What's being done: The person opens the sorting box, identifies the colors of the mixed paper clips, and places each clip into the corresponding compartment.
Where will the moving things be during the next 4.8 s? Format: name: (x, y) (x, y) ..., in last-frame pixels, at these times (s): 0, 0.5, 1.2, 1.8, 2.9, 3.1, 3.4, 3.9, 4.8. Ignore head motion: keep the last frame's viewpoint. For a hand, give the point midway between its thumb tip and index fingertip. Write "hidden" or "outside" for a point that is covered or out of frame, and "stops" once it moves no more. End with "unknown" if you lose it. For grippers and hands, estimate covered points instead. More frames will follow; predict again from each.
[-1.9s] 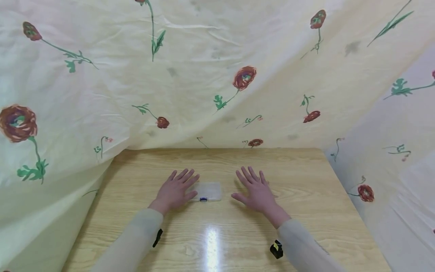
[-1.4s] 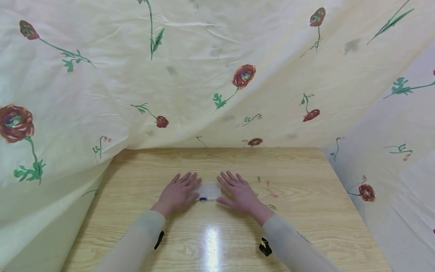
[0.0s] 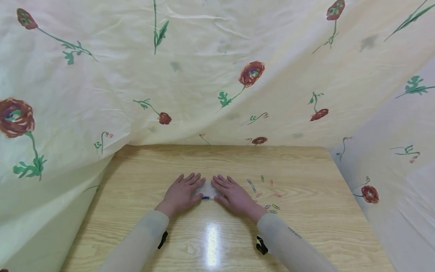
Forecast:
left hand: (211, 187) (211, 187) (211, 189) (211, 192) (203, 193) (202, 192) (200, 191) stops

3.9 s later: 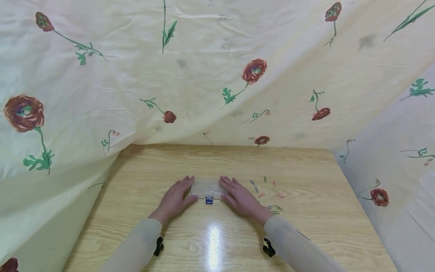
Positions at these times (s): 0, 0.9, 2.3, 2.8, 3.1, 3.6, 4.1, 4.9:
right hand: (228, 188) (228, 188) (224, 189) (225, 181) (225, 177) (225, 169) (223, 170) (225, 188)

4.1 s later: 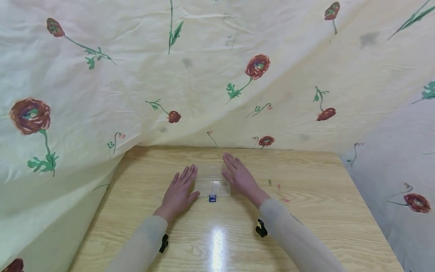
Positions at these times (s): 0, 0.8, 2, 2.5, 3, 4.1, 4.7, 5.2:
right hand: (230, 165) (234, 182) (241, 178) (258, 172) (265, 179) stops

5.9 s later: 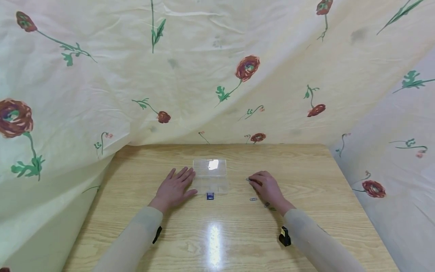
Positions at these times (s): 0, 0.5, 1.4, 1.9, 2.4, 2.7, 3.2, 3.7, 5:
blue paper clip: (249, 180) (249, 182) (249, 185) (248, 187) (248, 189) (247, 189) (246, 187) (247, 185) (242, 180)
right hand: (257, 181) (256, 184) (254, 187) (255, 188) (254, 190) (255, 191) (254, 188) (255, 186) (250, 182)

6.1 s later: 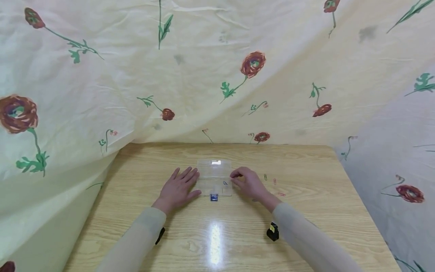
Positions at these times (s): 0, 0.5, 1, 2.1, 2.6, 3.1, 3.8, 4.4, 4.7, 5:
blue paper clip: (257, 189) (257, 189) (257, 189) (258, 182) (257, 181) (257, 181) (256, 182) stops
right hand: (238, 179) (256, 182) (264, 181) (266, 180) (261, 181) (262, 183) (263, 183) (262, 182) stops

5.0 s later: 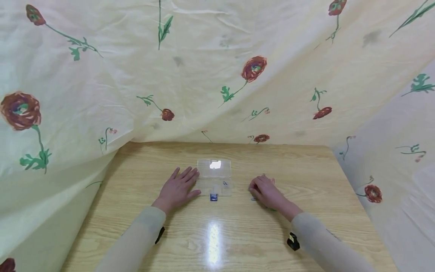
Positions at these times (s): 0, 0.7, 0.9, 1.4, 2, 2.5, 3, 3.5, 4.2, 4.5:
blue paper clip: (250, 188) (227, 181) stops
blue paper clip: (254, 199) (254, 199) (254, 199) (254, 199) (254, 199) (253, 200) (253, 199) (253, 198) (233, 182) (227, 182)
right hand: (257, 189) (235, 182) (236, 181) (253, 189) (260, 197) (260, 199) (261, 200) (260, 198) (241, 182) (236, 183)

